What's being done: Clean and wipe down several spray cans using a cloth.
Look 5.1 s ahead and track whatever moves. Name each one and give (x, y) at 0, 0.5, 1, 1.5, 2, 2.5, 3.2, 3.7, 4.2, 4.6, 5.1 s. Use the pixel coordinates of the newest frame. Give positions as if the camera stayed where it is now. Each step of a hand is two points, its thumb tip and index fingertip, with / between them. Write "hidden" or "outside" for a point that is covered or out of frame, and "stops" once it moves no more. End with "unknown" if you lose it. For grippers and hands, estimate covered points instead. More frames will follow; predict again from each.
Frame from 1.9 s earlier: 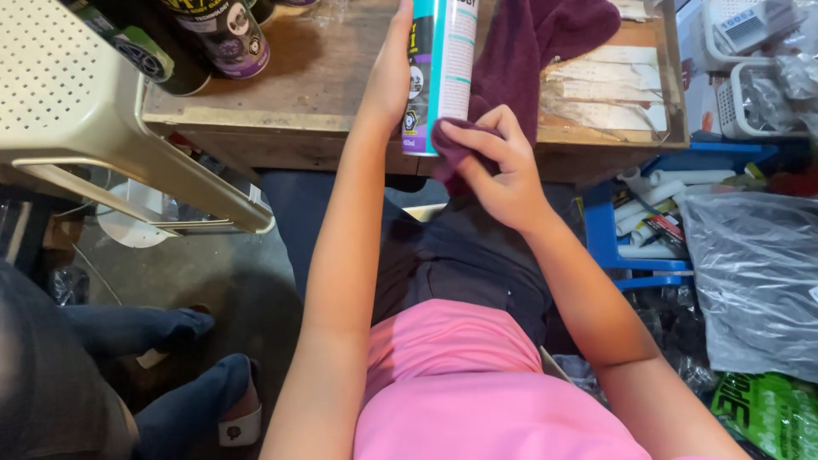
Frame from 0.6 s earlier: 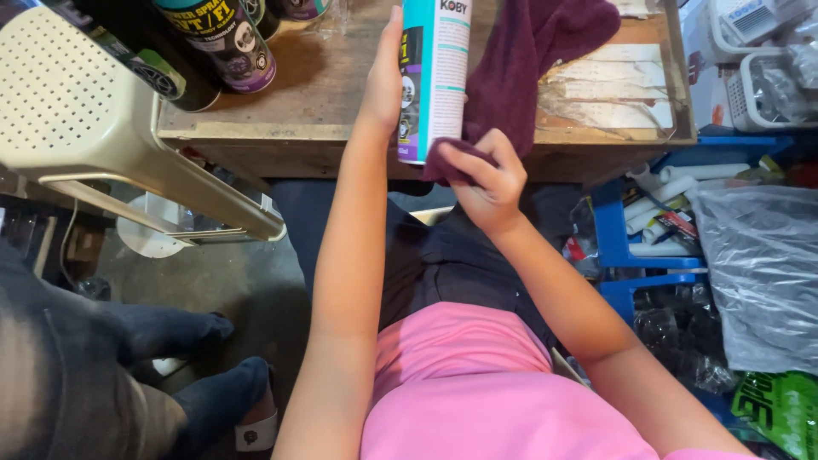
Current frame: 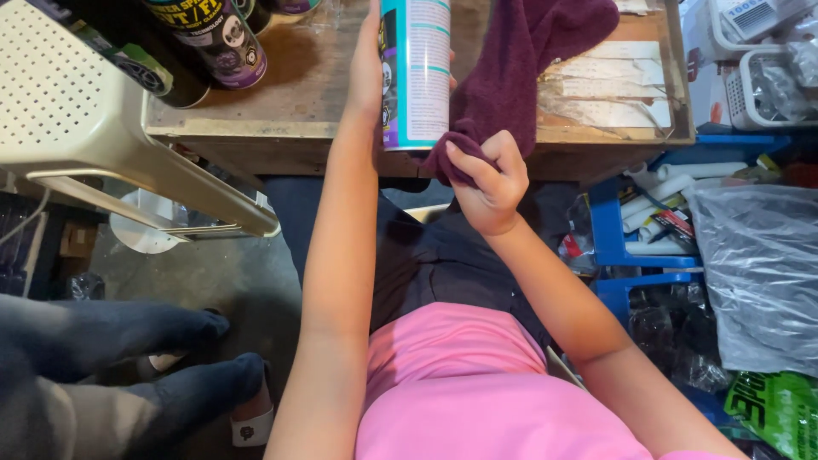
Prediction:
teal Koby spray can: (415, 54) (424, 65) (417, 60) (406, 36) (414, 35) (416, 38) (413, 46) (416, 40) (407, 75) (405, 60) (406, 56)
maroon cloth: (509, 70) (509, 67) (516, 29) (511, 33) (523, 33) (521, 34) (510, 3) (506, 39) (500, 20) (493, 69) (494, 70)
left hand: (370, 8)/(436, 23) (381, 17)/(421, 12) (385, 19)/(423, 12) (367, 13)/outside (389, 9)/(412, 8) (391, 8)/(419, 9) (378, 17)/outside (376, 24)/(397, 1) (382, 31)/(410, 8) (358, 11)/(404, 10) (358, 15)/(398, 8)
right hand: (446, 155)/(449, 147) (437, 172)/(447, 148) (437, 41)/outside (425, 71)/(439, 14) (448, 88)/(449, 58) (452, 89)/(452, 60) outside (392, 119)/(418, 35) (406, 54)/outside (369, 164)/(383, 95) (372, 172)/(376, 97)

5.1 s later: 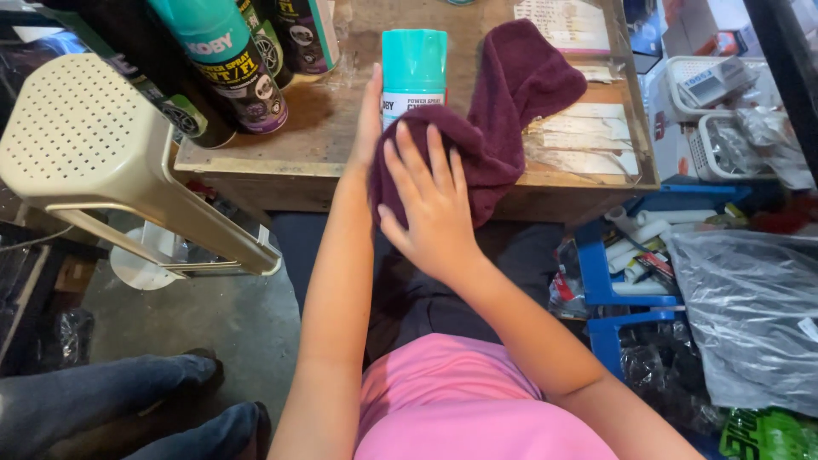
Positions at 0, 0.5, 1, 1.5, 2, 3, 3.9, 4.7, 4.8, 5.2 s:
teal Koby spray can: (413, 107) (411, 151) (398, 114) (413, 142) (413, 132) (411, 146) (405, 131) (427, 135) (429, 136) (420, 138)
maroon cloth: (492, 121) (498, 90) (494, 104) (497, 98) (492, 105) (495, 104) (490, 109) (503, 102) (506, 103) (502, 94)
left hand: (373, 74)/(406, 68) (390, 79)/(419, 74) (391, 86)/(412, 72) (378, 116)/(386, 95) (395, 96)/(390, 64) (381, 68)/(422, 75) (376, 73)/(412, 80) (403, 103)/(416, 101) (408, 105)/(420, 95) (405, 90)/(427, 92)
right hand: (383, 208)/(390, 143) (397, 129)/(427, 42) (387, 181)/(408, 113) (387, 138)/(402, 68) (395, 175)/(412, 114) (386, 142)/(404, 90) (392, 175)/(410, 120) (417, 163)/(432, 113) (419, 166)/(437, 115) (412, 147)/(437, 82)

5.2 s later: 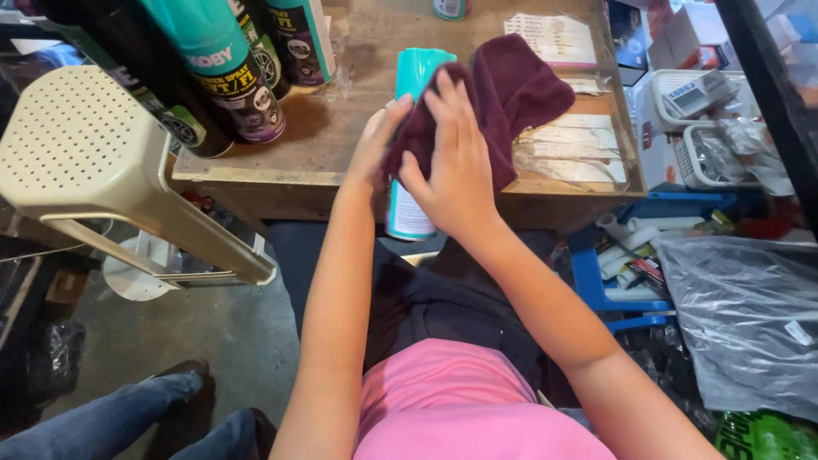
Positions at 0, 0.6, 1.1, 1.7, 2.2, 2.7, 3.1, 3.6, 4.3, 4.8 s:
teal Koby spray can: (417, 147) (413, 129) (417, 147) (421, 135) (418, 140) (427, 133) (435, 133) (424, 125) (410, 123) (404, 120)
maroon cloth: (493, 105) (490, 114) (495, 99) (485, 127) (495, 96) (514, 92) (523, 89) (525, 102) (518, 121) (517, 129)
left hand: (403, 102)/(424, 104) (374, 81)/(417, 77) (390, 96)/(406, 86) (387, 94)/(403, 85) (379, 98)/(396, 82) (423, 110)/(407, 57) (425, 106)/(406, 53) (408, 97)/(409, 79) (397, 92)/(381, 75) (391, 89)/(375, 80)
right hand: (408, 155)/(432, 93) (405, 220)/(413, 167) (416, 108)/(427, 49) (404, 229)/(412, 172) (396, 85)/(393, 31) (448, 61)/(449, 23) (473, 60)/(448, 53) (449, 118)/(447, 86) (443, 185)/(441, 125) (458, 198)/(449, 145)

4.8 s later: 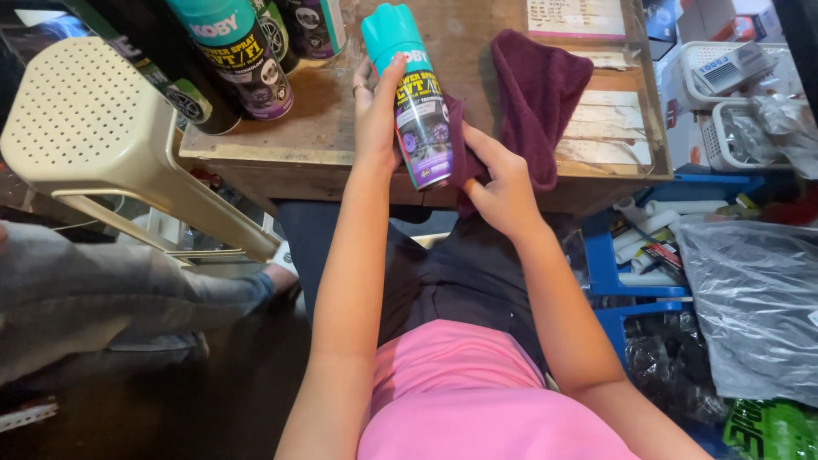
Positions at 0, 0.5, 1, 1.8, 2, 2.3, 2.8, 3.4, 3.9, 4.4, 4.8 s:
teal Koby spray can: (410, 98) (429, 83) (444, 99) (442, 99) (439, 100) (442, 100) (445, 98) (441, 104) (448, 100) (450, 98) (444, 102)
maroon cloth: (530, 109) (530, 114) (524, 129) stops
left hand: (397, 65)/(380, 55) (395, 68)/(400, 48) (424, 81)/(439, 64) (419, 96)/(428, 65) (419, 98)/(432, 69) (421, 97)/(429, 68) (417, 85)/(429, 68) (420, 90)/(430, 62) (428, 90)/(431, 68) (431, 91)/(436, 69) (422, 99)/(431, 69)
right hand: (466, 183)/(458, 126) (465, 167)/(474, 151) (452, 194)/(463, 165) (452, 193)/(462, 169) (452, 195)/(462, 170) (451, 196)/(461, 170) (457, 187)/(460, 168) (457, 190)/(462, 166) (468, 187)/(476, 157) stops

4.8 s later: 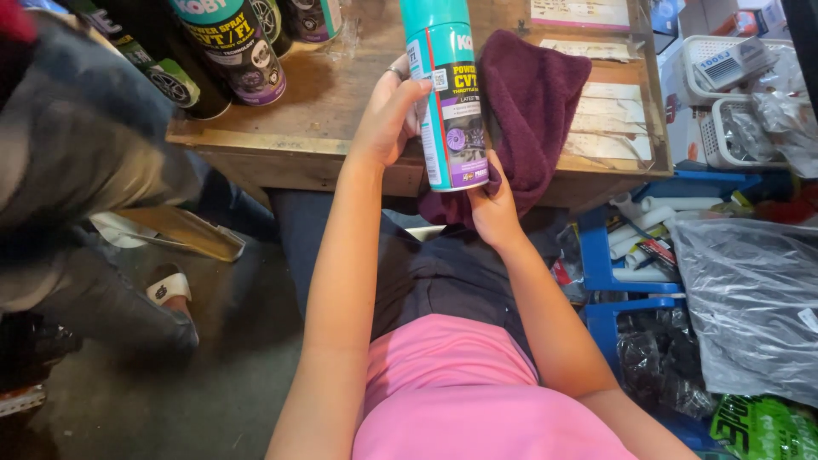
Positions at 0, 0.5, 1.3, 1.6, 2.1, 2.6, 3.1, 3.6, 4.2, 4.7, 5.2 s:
teal Koby spray can: (446, 89) (439, 92) (434, 97) (437, 98) (434, 100) (438, 103) (440, 109) (440, 107) (442, 107) (444, 103) (449, 99)
left hand: (424, 86)/(433, 55) (417, 88)/(428, 68) (420, 91)/(422, 61) (425, 94)/(427, 62) (423, 94)/(421, 59) (424, 99)/(427, 58) (430, 117)/(458, 66) (435, 101)/(439, 72) (428, 98)/(440, 74) (446, 96)/(442, 78) (443, 83)/(444, 74)
right hand: (464, 182)/(473, 149) (462, 184)/(466, 157) (459, 189)/(470, 149) (458, 190)/(466, 152) (458, 192)/(467, 153) (456, 195)/(464, 162) (460, 198)/(462, 161) (456, 199)/(463, 163) (456, 197)/(464, 162) (503, 185)/(491, 134) (469, 83)/(473, 67)

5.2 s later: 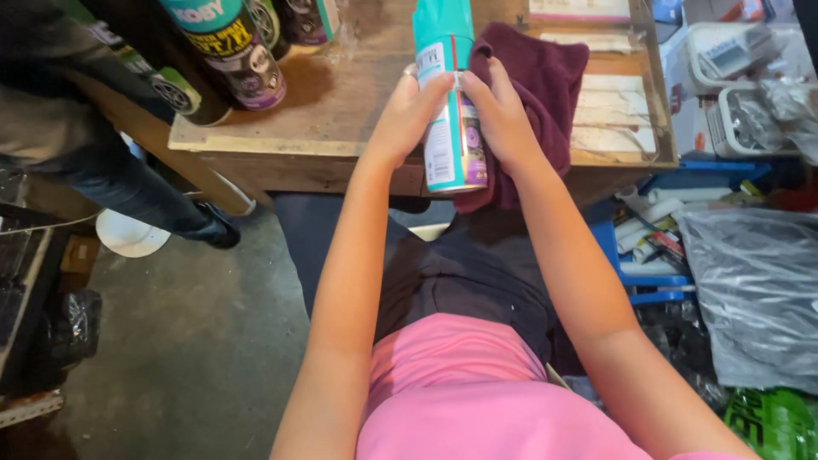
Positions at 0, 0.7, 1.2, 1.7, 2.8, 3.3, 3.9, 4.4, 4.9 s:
teal Koby spray can: (450, 96) (452, 97) (452, 97) (451, 95) (451, 99) (447, 108) (442, 111) (424, 92) (430, 109)
maroon cloth: (537, 102) (537, 102) (537, 102) (537, 102) (537, 102) (537, 102) (538, 78) (519, 113) (528, 79)
left hand: (444, 80)/(444, 70) (441, 73)/(447, 74) (443, 89)/(450, 65) (445, 90)/(443, 57) (453, 94)/(448, 68) (451, 110)/(447, 70) (441, 102)/(441, 68) (384, 59)/(416, 49) (387, 66)/(416, 57)
right hand: (470, 78)/(473, 63) (473, 81)/(468, 66) (471, 97)/(460, 55) (463, 97)/(454, 58) (478, 81)/(462, 59) (514, 66)/(485, 61) (452, 15)/outside (439, 173)/(437, 103) (393, 33)/outside

